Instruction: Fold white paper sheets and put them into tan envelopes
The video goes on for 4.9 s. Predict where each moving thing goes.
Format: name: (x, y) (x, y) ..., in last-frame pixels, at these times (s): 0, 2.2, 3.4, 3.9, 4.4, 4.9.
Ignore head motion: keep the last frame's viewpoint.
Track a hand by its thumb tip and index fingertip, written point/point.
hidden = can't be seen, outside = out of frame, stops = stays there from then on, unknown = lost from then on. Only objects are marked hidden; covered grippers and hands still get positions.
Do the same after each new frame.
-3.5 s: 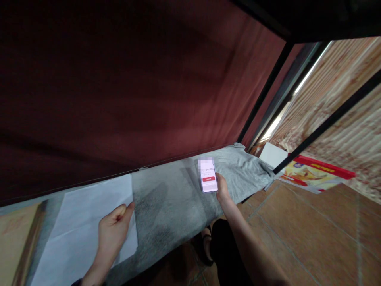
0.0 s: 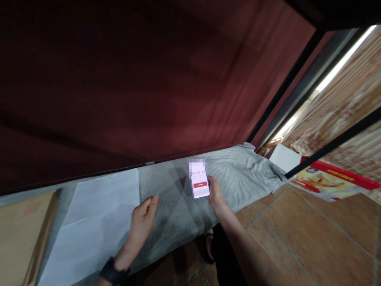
smartphone in lavender case: (199, 180) (227, 175) stops
white paper sheet: (97, 220) (97, 220) (66, 237) (129, 210) (146, 210) (154, 209)
left hand: (157, 199)/(154, 213) (126, 226)/(121, 207) (133, 228)/(125, 208) (135, 219)/(133, 203) (144, 211)/(144, 199) (170, 263)/(179, 224)
right hand: (206, 176)/(202, 180) (225, 175)/(222, 172) (149, 215)/(144, 215) (179, 199)/(180, 199) (186, 200)/(185, 198) (198, 200)/(195, 197)

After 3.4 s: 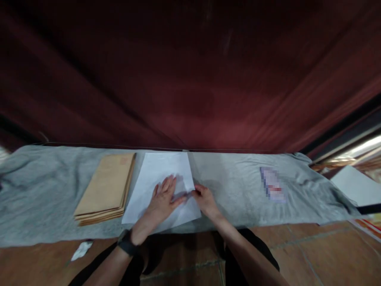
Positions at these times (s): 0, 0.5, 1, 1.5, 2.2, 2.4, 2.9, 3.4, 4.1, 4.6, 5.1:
white paper sheet: (164, 184) (201, 181) (210, 186) (218, 188) (227, 188) (229, 186) (230, 181) (243, 166) (231, 179) (224, 189) (223, 191)
left hand: (182, 197)/(177, 180) (184, 191)/(182, 178) (190, 187)/(190, 178) (209, 238)/(221, 210) (205, 215)/(210, 203) (203, 201)/(204, 201) (202, 183)/(199, 190) (210, 183)/(207, 178) (205, 186)/(202, 183) (199, 197)/(194, 182) unknown
right hand: (194, 193)/(190, 191) (222, 188)/(220, 189) (227, 191)/(224, 190) (239, 195)/(235, 192) (239, 207)/(232, 205) (242, 209)/(235, 205) (241, 192)/(244, 201) (255, 179)/(254, 188) (247, 165)/(244, 166) (246, 219)/(234, 202) (239, 218)/(233, 205)

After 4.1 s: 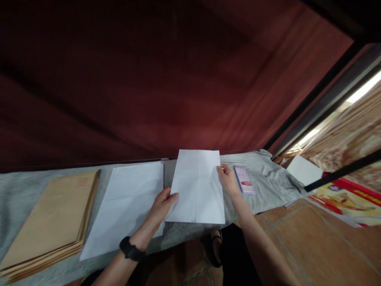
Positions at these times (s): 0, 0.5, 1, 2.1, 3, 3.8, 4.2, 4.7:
white paper sheet: (197, 184) (193, 194) (183, 196) (191, 197) (189, 187) stops
left hand: (179, 195)/(178, 193) (175, 207)/(170, 193) unknown
right hand: (218, 167)/(217, 168) (223, 218)/(210, 204) (215, 220)/(209, 208) (215, 217)/(211, 217) (208, 188)/(209, 190) (208, 183)/(210, 180) (195, 184)/(195, 175) (194, 188)/(196, 177)

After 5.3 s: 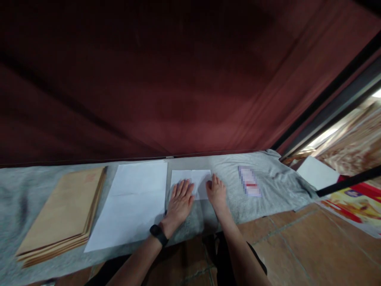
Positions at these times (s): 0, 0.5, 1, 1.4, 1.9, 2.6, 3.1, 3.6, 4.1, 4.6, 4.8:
white paper sheet: (192, 184) (193, 186) (202, 193) (200, 197) (198, 199) (199, 199) (201, 192) (200, 187) (197, 192) stops
left hand: (191, 196)/(192, 185) (194, 199)/(194, 188) (194, 216)/(199, 199) (184, 218)/(203, 207) (179, 218)/(199, 209) (185, 222)/(197, 213) (183, 192)/(187, 190) (184, 189)/(182, 187) (184, 201)/(184, 198) (187, 198)/(187, 200) (206, 195)/(204, 183)
right hand: (209, 184)/(213, 176) (211, 186)/(210, 189) unknown

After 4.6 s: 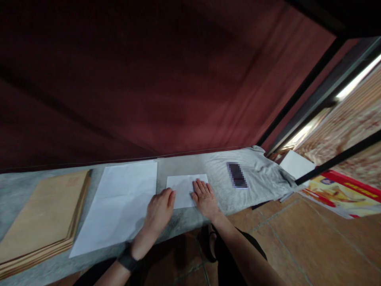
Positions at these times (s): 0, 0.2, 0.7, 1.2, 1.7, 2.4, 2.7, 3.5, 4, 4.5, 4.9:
white paper sheet: (187, 191) (187, 190) (189, 189) (189, 190) (189, 190) (200, 165) (183, 188) (187, 198) (185, 191) (183, 188) (183, 187)
left hand: (176, 194)/(177, 195) (195, 189)/(194, 179) (184, 189)/(178, 178) (185, 189)/(185, 178) (181, 193)/(174, 182) (172, 181)/(166, 169) (162, 180)/(162, 170) (187, 210)/(190, 197) (174, 201)/(176, 206) (170, 191)/(170, 197) (169, 189)/(168, 186)
right hand: (193, 194)/(194, 182) (194, 194)/(193, 182) (200, 189)/(203, 178) (186, 188)/(186, 179) (204, 185)/(208, 177) (215, 171)/(213, 172) (194, 202)/(189, 202) (204, 215)/(193, 209) (199, 192)/(198, 197) (194, 183)/(197, 185) (193, 181)/(197, 180)

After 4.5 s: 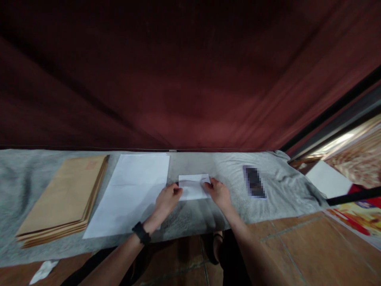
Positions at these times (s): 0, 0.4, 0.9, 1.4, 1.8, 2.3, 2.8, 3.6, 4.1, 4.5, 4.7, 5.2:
white paper sheet: (194, 188) (194, 186) (195, 186) (195, 186) (194, 185) (196, 186) (194, 186) (199, 185) (200, 184) (203, 186) (203, 186) (199, 186)
left hand: (180, 189)/(180, 195) (180, 186)/(178, 183) (195, 198)/(198, 185) (194, 197)/(197, 184) (191, 196)/(194, 183) (188, 195)/(186, 180) (187, 195)/(186, 180) (189, 195)/(199, 181) (200, 188)/(203, 177) (198, 189)/(196, 176) (197, 190)/(191, 178) (193, 191)/(190, 179)
right hand: (206, 184)/(208, 186) (205, 181)/(209, 180) (206, 180)/(210, 179) (203, 180)/(204, 175) (193, 190)/(193, 178) (208, 184)/(209, 174) (202, 181)/(198, 173) (217, 195)/(205, 191) (204, 185)/(199, 175) (209, 187)/(209, 176) (215, 187)/(215, 177) (205, 191)/(205, 180)

